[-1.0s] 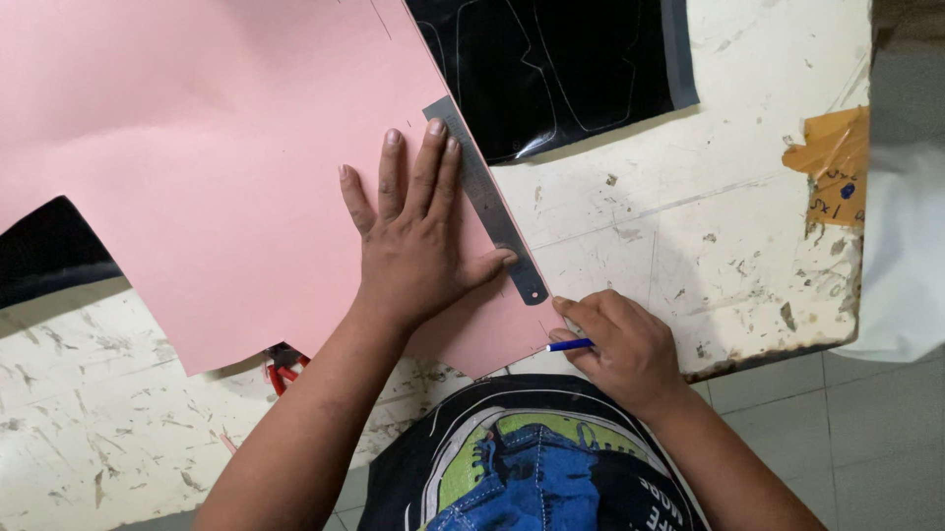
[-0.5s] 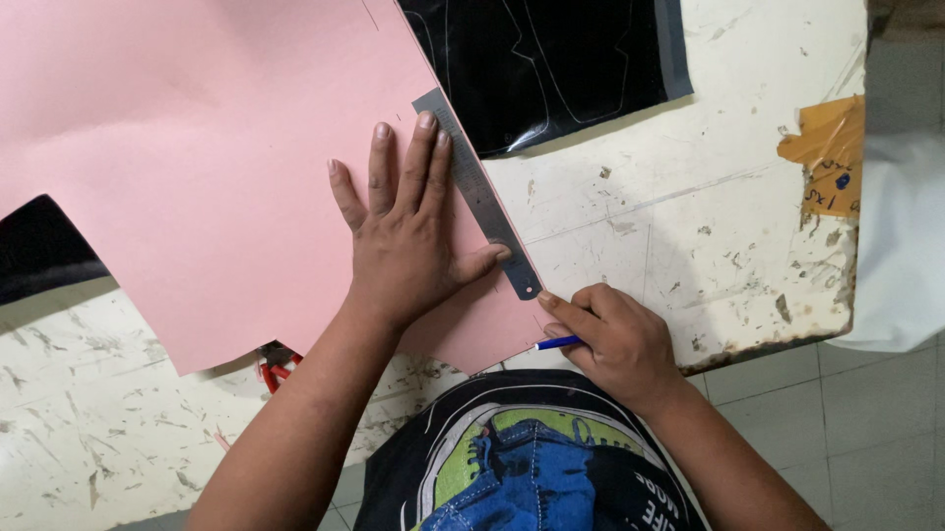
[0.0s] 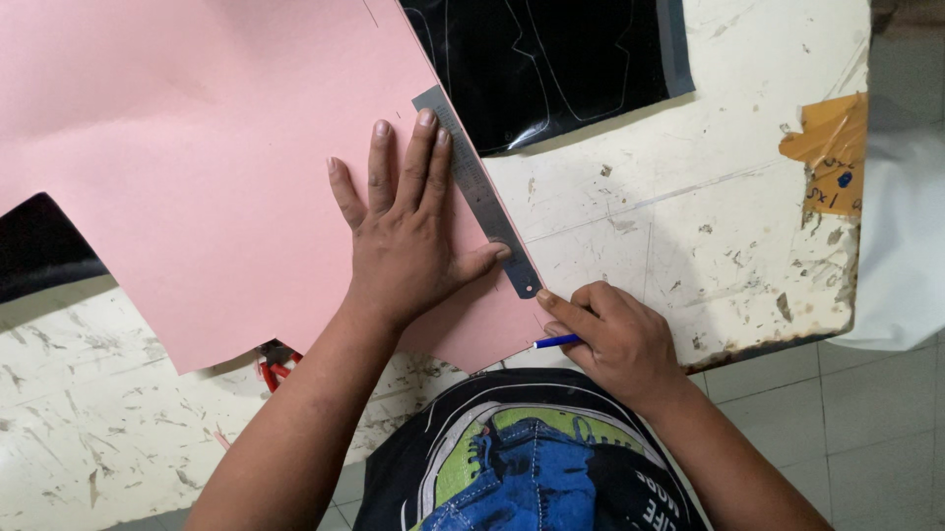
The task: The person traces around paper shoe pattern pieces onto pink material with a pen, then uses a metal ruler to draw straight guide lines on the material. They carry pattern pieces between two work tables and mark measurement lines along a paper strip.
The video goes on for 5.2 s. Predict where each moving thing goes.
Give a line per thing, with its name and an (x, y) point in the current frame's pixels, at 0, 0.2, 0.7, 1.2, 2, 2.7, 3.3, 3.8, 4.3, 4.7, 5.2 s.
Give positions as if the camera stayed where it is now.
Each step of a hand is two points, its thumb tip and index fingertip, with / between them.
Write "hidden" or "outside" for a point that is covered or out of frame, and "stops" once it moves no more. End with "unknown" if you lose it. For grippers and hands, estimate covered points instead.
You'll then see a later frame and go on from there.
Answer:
blue pen: (561, 339) (561, 339) (560, 331) (563, 328) (561, 243) (610, 266) (566, 257) (550, 251) (549, 240) (534, 219) (547, 230)
right hand: (547, 337)/(539, 295) (548, 337)/(539, 294) (553, 334)/(538, 285) (560, 335)/(540, 283) (541, 253)/(541, 219) (597, 266)/(593, 244) (556, 273)/(554, 235) (541, 269)/(540, 229) (538, 262)/(540, 217) (520, 244)/(524, 195) (533, 245)/(533, 207)

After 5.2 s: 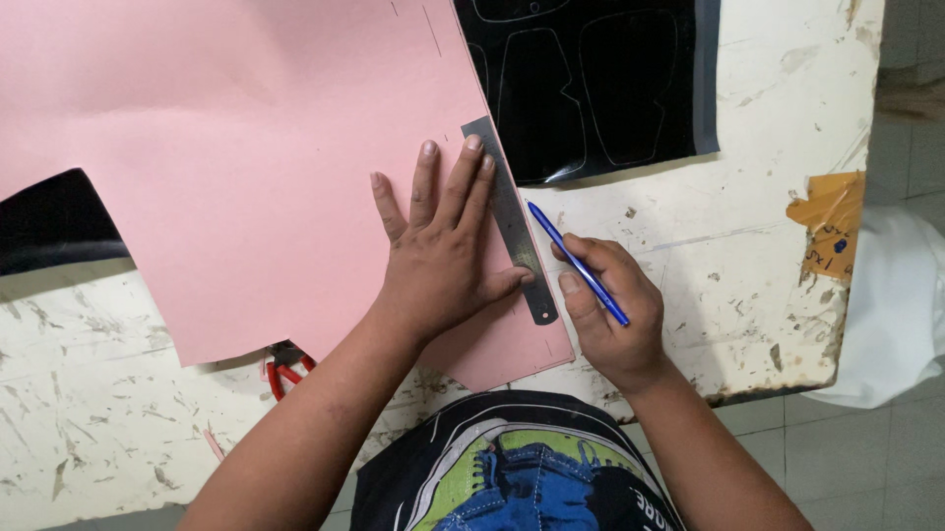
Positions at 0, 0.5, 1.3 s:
blue pen: (579, 264) (567, 283) (583, 295)
right hand: (565, 276)/(568, 240) (555, 295)/(561, 263) (574, 300)/(571, 277)

